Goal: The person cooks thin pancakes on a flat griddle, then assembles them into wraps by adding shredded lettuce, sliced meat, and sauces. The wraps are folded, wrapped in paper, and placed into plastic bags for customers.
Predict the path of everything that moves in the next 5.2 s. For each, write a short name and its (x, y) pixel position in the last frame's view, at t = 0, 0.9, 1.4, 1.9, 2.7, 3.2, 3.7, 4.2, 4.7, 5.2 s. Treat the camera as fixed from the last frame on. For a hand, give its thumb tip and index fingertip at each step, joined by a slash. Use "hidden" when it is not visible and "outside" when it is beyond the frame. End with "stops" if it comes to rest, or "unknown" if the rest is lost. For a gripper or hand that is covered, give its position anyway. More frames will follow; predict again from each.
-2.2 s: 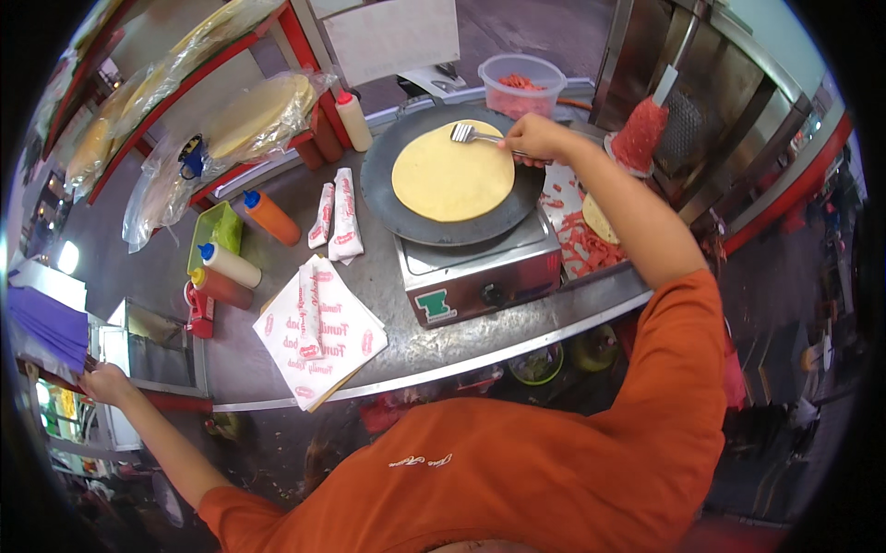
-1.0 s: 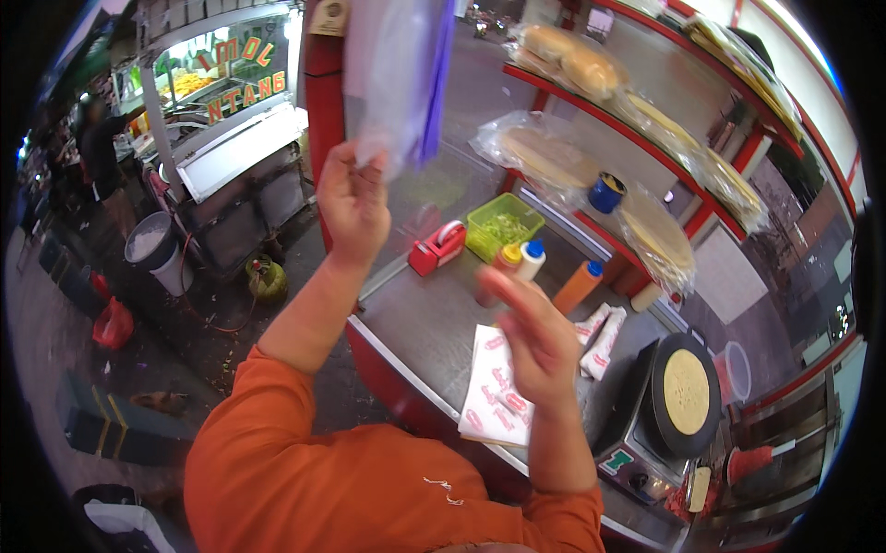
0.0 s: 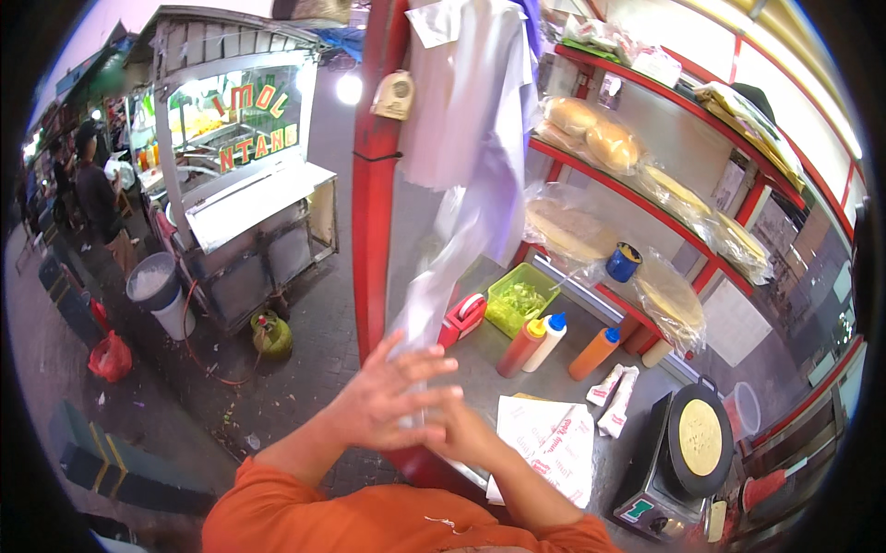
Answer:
clear plastic bag: (440, 283) (561, 469) (499, 457) (517, 420) (531, 442) (545, 430) (532, 428) (528, 416) (529, 419) (523, 411)
medium paper-wrapped kebab: (556, 435) (556, 435) (556, 435) (566, 424) (551, 464) (555, 453) (555, 453) hidden hidden hidden
long paper-wrapped kebab: (619, 401) (619, 401) (619, 401) (619, 401) (619, 401) (621, 396) (613, 471) (536, 442) (535, 437) hidden
small paper-wrapped kebab: (605, 386) (605, 386) (605, 386) (605, 386) (605, 386) (605, 386) (605, 386) (605, 386) (611, 396) (531, 430)
left hand: (435, 430)/(440, 400) (503, 391)/(514, 397) (481, 451)/(485, 442) (516, 370)/(523, 361) (553, 452)/(584, 443) (521, 442)/(527, 393) (504, 454)/(492, 424) (498, 469)/(499, 435) (493, 466)/(492, 434) (507, 462)/(512, 433)
right hand: (423, 427)/(429, 420) (625, 488)/(625, 474) (518, 481)/(530, 474) (533, 445)/(563, 423) (536, 472)/(554, 448) (614, 414)/(628, 404) (615, 488)/(619, 453) (551, 450)/(555, 439) (601, 403)/(609, 385) (531, 432)/(535, 426)

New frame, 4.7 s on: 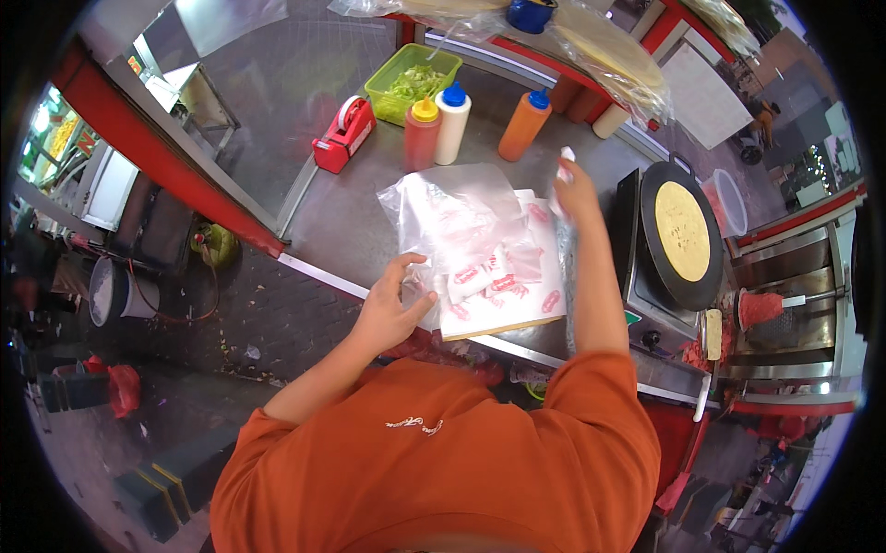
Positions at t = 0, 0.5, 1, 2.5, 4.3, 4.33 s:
clear plastic bag: (457, 228) (448, 219) (444, 243) (564, 411) outside outside
small paper-wrapped kebab: (563, 177) (471, 237) hidden hidden hidden hidden
left hand: (431, 298)/(418, 258) (444, 291)/(440, 251) (414, 320)/(390, 288) (574, 434)/(613, 356) (338, 527)/(334, 522) (336, 531)/(332, 525)
right hand: (553, 187)/(558, 163) (469, 240)/(473, 232) (484, 258)/(485, 242) (644, 458)/(639, 441) outside outside

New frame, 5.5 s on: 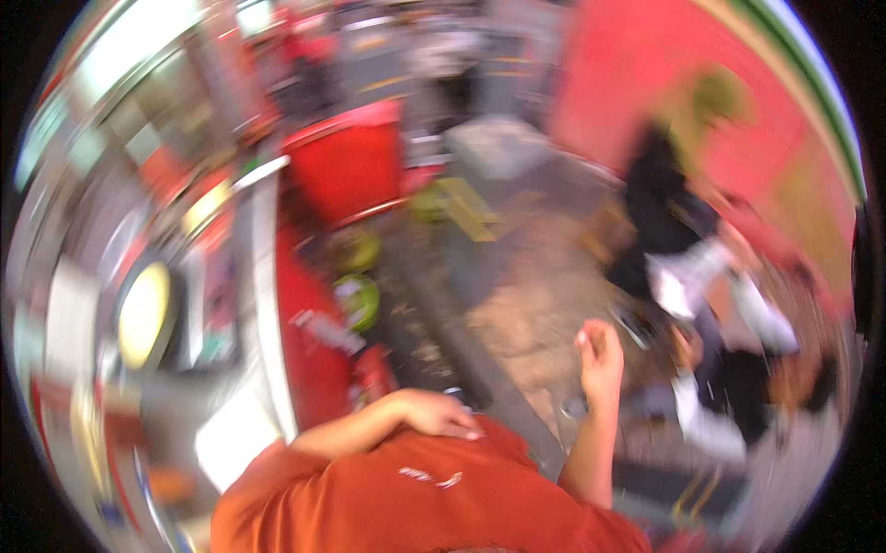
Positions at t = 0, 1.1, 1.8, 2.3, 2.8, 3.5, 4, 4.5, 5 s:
metal tongs: hidden (210, 230) (153, 265) (148, 209) (241, 176) (180, 335) (251, 421) (254, 406) (229, 341)
small toasted pancake: (208, 205) (208, 205) (208, 205) (208, 205) (215, 208) (176, 387) (248, 462) stops
left hand: (476, 441)/(481, 440) (294, 414)/(329, 399) (284, 455)/(299, 436) (296, 444)/(307, 428) (294, 382)/(303, 372) (316, 452)/(295, 460) (247, 489)/(238, 486) unknown
right hand: (574, 341)/(579, 329) (228, 220)/(228, 218) (164, 254)/(173, 256) (165, 190)/(171, 193) (255, 162)/(268, 168) (201, 307)/(197, 304) (269, 405)/(257, 394) (284, 418)/(283, 424) (249, 361)/(233, 356)

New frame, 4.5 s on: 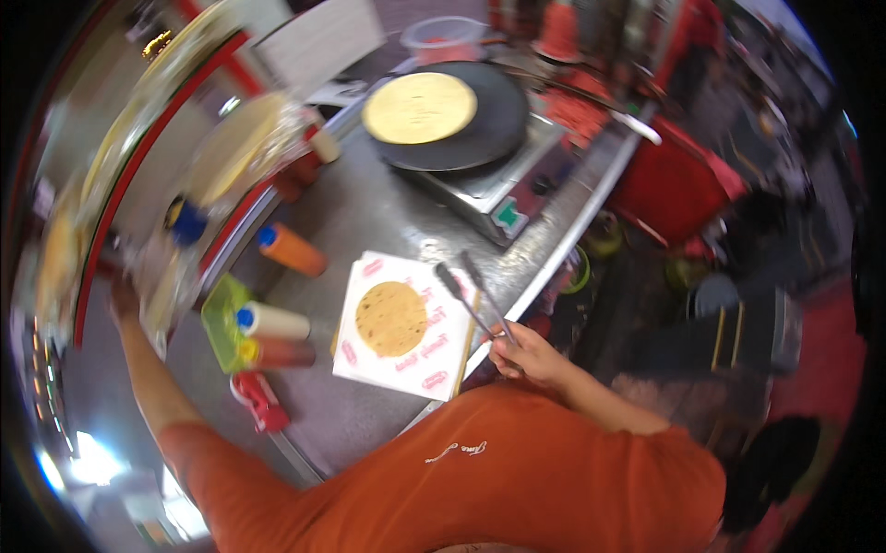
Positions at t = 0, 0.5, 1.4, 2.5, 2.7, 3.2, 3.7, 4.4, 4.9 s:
metal tongs: (478, 301) (510, 227) (430, 289) (407, 466) (407, 465) (503, 392) (536, 319) (568, 229) (538, 257)
red sauce bottle with yellow cap: (277, 353) (277, 353) (277, 353) (277, 353) (277, 353) (277, 353) (281, 320) (281, 295) (281, 295)
white sauce bottle with blue cap: (274, 322) (274, 322) (274, 322) (274, 322) (274, 322) (274, 322) (275, 293) (269, 267) (269, 267)
left hand: (129, 276)/(121, 265) (164, 309)/(164, 312) (451, 320)/(418, 331) (269, 441)/(242, 373) (261, 429)/(237, 363) (337, 418)/(317, 384) (262, 338)/(274, 332) (236, 309)/(235, 308) (228, 318)/(225, 315)
right hand: (499, 342)/(484, 340) (517, 265)/(502, 243) (473, 297)/(465, 290) (389, 412)/(382, 409) (396, 418)/(389, 415) (487, 408)/(478, 407) (486, 275)/(480, 265) (576, 251)/(558, 241) (544, 278)/(530, 270)

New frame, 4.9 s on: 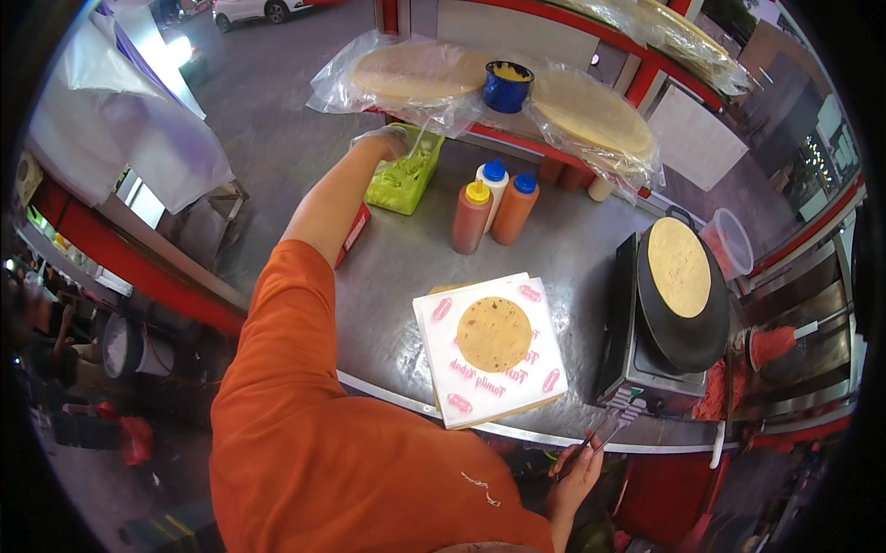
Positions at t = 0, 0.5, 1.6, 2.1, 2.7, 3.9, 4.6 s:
metal tongs: (604, 434) (544, 377) (526, 362) (529, 314) (554, 369) (623, 382) (723, 350)
handful of shredded lettuce: hidden (372, 134) (490, 335) stops
left hand: (398, 155)/(398, 150) (385, 135)/(385, 129) (457, 296)/(462, 265) (465, 281)/(468, 269) (418, 147)/(414, 130) (510, 497)/(526, 481) (606, 462)/(594, 455)
right hand: (590, 449)/(588, 432) (533, 407)/(538, 392) (534, 384)/(546, 364) (525, 347)/(540, 329) (545, 399)/(562, 383) (622, 412)/(620, 383) (725, 359)/(726, 353)

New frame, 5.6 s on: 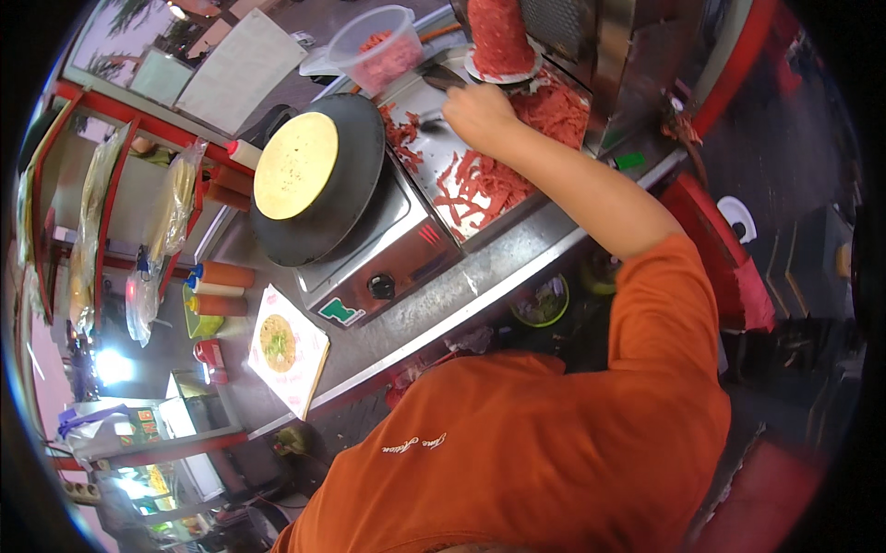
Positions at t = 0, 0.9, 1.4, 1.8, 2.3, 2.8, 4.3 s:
metal tongs: (438, 122) (397, 105) (397, 108) (412, 97) (271, 198) (302, 340) (315, 356)
portion of sliced red meat: (401, 134) (401, 134) (394, 106) (372, 96) (166, 326) (225, 387) (241, 378)
left hand: (391, 377)/(413, 369) (381, 379)/(402, 378) (376, 381)/(398, 381) (371, 394)/(395, 394) (268, 403)/(272, 392) (300, 366)/(276, 345) (297, 350)/(292, 348)
right hand: (463, 115)/(466, 119) (422, 124)/(421, 115) (404, 133)/(402, 119) (422, 112)/(421, 107) (286, 205)/(280, 191) (322, 340)/(304, 330) (340, 372)/(329, 353)

